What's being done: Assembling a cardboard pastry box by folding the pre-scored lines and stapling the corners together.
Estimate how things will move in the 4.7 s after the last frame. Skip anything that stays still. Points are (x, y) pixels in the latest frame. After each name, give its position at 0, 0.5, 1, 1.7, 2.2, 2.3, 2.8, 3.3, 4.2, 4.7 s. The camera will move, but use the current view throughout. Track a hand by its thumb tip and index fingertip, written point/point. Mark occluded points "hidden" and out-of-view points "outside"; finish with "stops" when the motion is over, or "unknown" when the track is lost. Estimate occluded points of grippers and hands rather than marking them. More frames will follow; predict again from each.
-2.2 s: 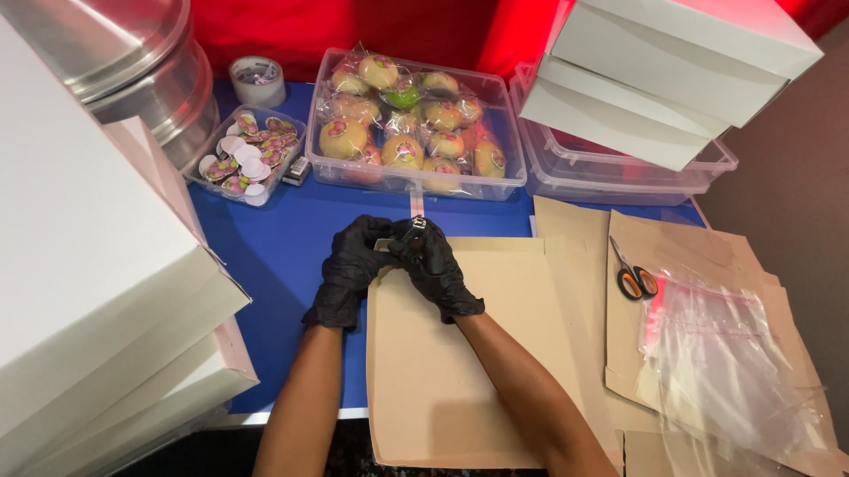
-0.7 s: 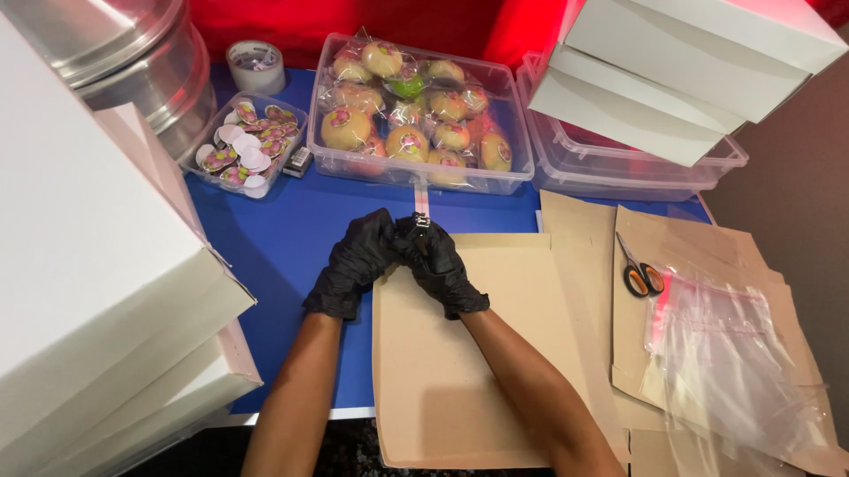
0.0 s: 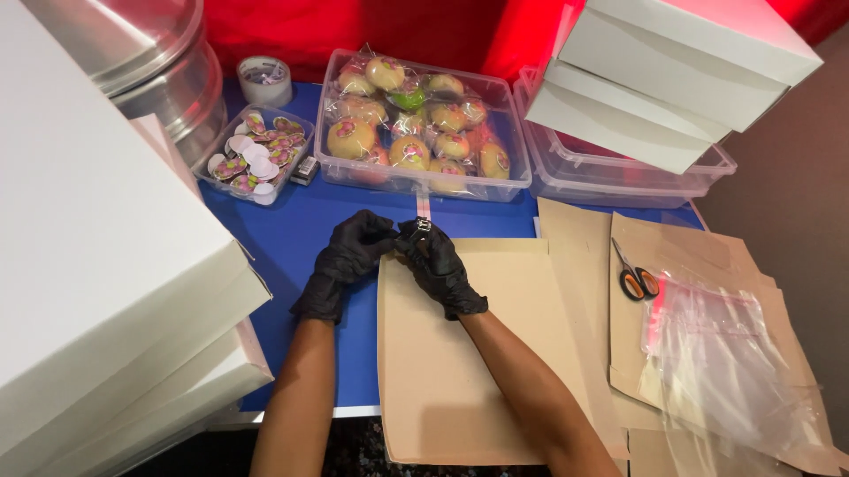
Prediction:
brown cardboard box tray: (478, 351) (474, 354) (474, 359) (456, 372) (435, 396) (432, 399) (414, 366) (406, 368) (416, 365) (414, 367)
small metal and red stapler: (421, 232) (500, 223) (565, 247) (515, 253) (495, 266) (495, 264) (525, 264) (537, 237) (507, 242) (536, 241)
left hand: (388, 235)/(379, 233) (398, 232)/(394, 226) (384, 248)/(384, 257) (454, 243)/(444, 239) (479, 261)/(470, 267) (477, 264)/(468, 271) (461, 256)/(453, 258) (472, 255)/(470, 249) (476, 254)/(469, 247) (475, 259)/(472, 254)
right hand: (394, 241)/(400, 239) (481, 216)/(474, 215) (548, 256)/(556, 258) (509, 268)/(515, 250) (487, 280)/(495, 266) (487, 282)/(494, 268) (500, 274)/(505, 264) (503, 261)/(511, 256) (476, 252)/(483, 247) (521, 229)/(531, 238)

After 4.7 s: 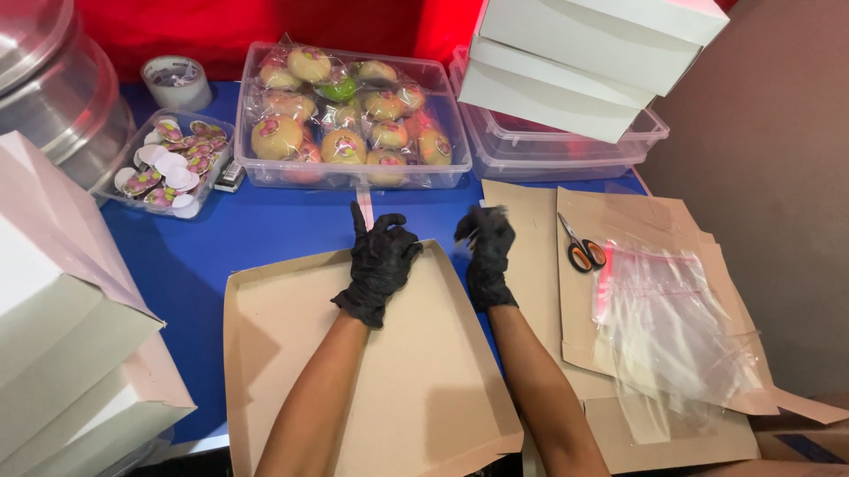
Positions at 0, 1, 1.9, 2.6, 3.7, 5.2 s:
brown cardboard box tray: (369, 368) (356, 371) (354, 369) (356, 374) (352, 371) (353, 384)
small metal and red stapler: (478, 225) (454, 222) (435, 233) (440, 230) (442, 228) (519, 211)
left hand: (421, 250)/(417, 245) (418, 248)/(414, 242) (419, 254)/(413, 245) (435, 252)/(415, 227) (431, 253)/(421, 235) (444, 267)/(447, 240)
right hand: (462, 215)/(473, 223) (423, 209)/(431, 214) (421, 242)/(419, 241) (428, 240)/(428, 241) (422, 236)/(427, 239) (516, 207)/(509, 192)

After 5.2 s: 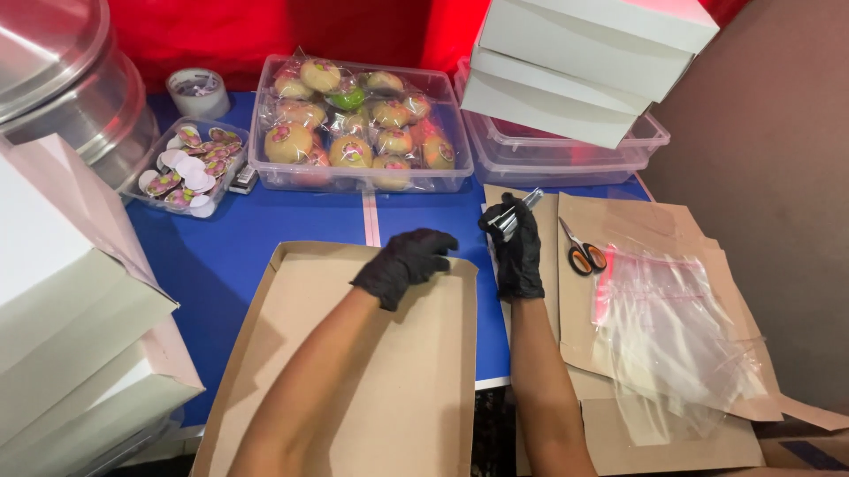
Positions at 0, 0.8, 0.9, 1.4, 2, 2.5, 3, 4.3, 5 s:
brown cardboard box tray: (352, 378) (364, 368) (362, 366) (362, 373) (427, 305) (425, 318) (447, 325) stops
small metal and red stapler: (515, 212) (437, 235) (434, 235) (422, 235) (464, 188) (463, 206) (358, 239) (373, 233) (358, 221)
left hand: (442, 266)/(445, 240) (402, 234)/(405, 228) (408, 227)/(407, 223) (408, 231)/(406, 225) (329, 214)/(325, 216) (338, 227)/(333, 229) (338, 231)/(334, 233) (334, 229)/(339, 231) (331, 229)/(335, 237)
right hand: (512, 208)/(506, 194) (417, 248)/(425, 245) (420, 240)/(425, 241) (405, 249)/(414, 234) (445, 197)/(459, 189) (445, 214)/(455, 213) (348, 249)/(341, 247) (362, 246)/(361, 233) (338, 238)/(339, 232)

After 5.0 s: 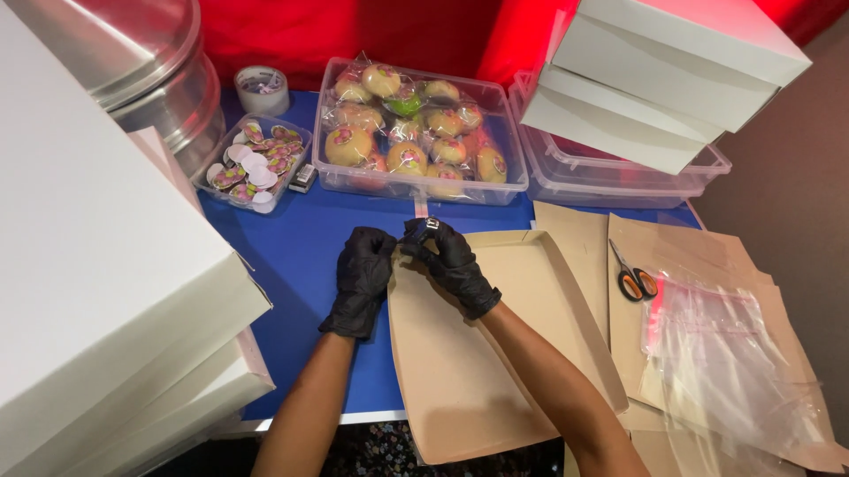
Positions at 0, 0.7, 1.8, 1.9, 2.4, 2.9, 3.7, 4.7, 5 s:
small metal and red stapler: (424, 232) (420, 229) (417, 228) (419, 229) (420, 230) (415, 232) (413, 239) (420, 235) (453, 218)
left hand: (390, 236)/(391, 244) (395, 229)/(381, 237) (401, 259)/(389, 226) (399, 256)/(388, 226) (387, 247)/(383, 230) (404, 266)/(395, 227) (405, 266)/(389, 240) (393, 253)/(385, 234) (391, 238)/(383, 229)
right hand: (403, 248)/(405, 242) (398, 244)/(402, 244) (392, 242)/(399, 244) (392, 242)/(399, 245) (390, 246)/(399, 248) (392, 245)/(398, 249) (390, 254)/(395, 254) (405, 245)/(404, 229) (434, 224)/(443, 208)

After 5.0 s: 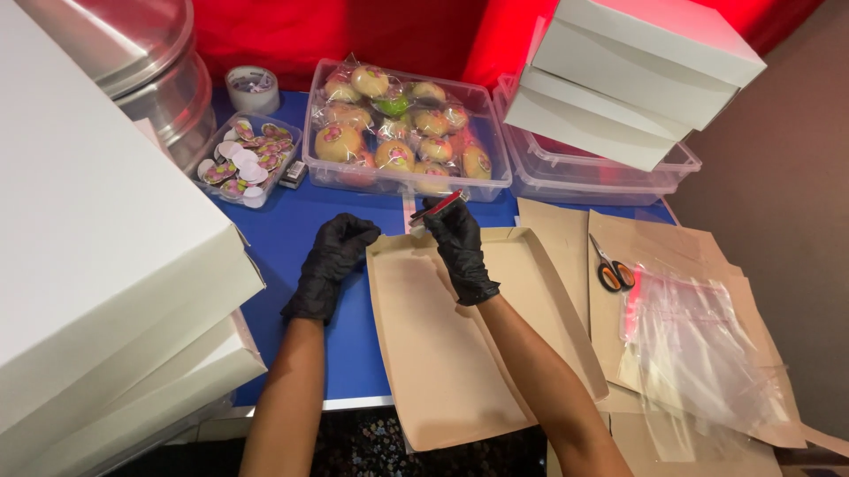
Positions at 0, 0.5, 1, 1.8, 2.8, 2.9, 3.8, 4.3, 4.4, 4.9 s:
brown cardboard box tray: (482, 334) (481, 333) (472, 334) (627, 290) (621, 296) stops
small metal and red stapler: (436, 209) (442, 211) (586, 212) (723, 232) (408, 229) (425, 237) (446, 229) (431, 223) (426, 226) (396, 214)
small box of staples: (293, 174) (293, 174) (293, 174) (293, 174) (293, 174) (295, 185) (413, 254) (417, 249) (418, 248) (423, 243)
left hand: (378, 231)/(370, 223) (370, 222)/(358, 220) (369, 288)/(362, 274) (531, 257)/(530, 235) (312, 206)/(287, 190) (311, 206)/(281, 187) (401, 242)/(401, 230) (431, 233)/(426, 214) (431, 247)/(420, 219) (394, 215)/(394, 209)
right hand: (418, 215)/(427, 200) (425, 213)/(433, 202) (558, 218)/(560, 220) (713, 257)/(707, 245) (387, 226)/(385, 223) (408, 222)/(401, 223) (455, 206)/(434, 201) (444, 198)/(437, 193) (437, 200)/(436, 193) (407, 211)/(414, 198)

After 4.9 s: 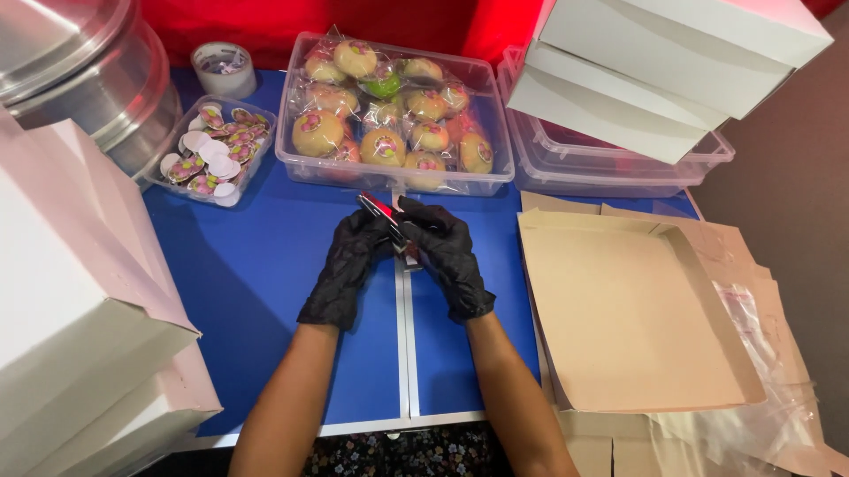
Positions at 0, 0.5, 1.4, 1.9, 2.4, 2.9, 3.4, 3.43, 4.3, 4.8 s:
small metal and red stapler: (383, 219) (386, 222) (381, 200) (316, 201) (353, 202) (364, 208) (377, 216) (381, 219) (360, 211) (367, 214)
left hand: (382, 217)/(384, 208) (387, 250)/(382, 220) (343, 218)/(364, 204) (335, 219)/(336, 203) (359, 202)/(379, 223) (364, 206)/(380, 226) (376, 220)/(385, 223) (380, 223)/(389, 224) (361, 209)/(382, 225) (371, 219)/(382, 224)
right hand: (393, 219)/(402, 203) (412, 236)/(401, 213) (447, 208)/(441, 207) (390, 238)/(392, 224) (374, 274)/(366, 258) (369, 273)/(359, 258) (376, 260)/(375, 252) (379, 255)/(379, 247) (375, 268)/(364, 254) (372, 271)/(371, 258)

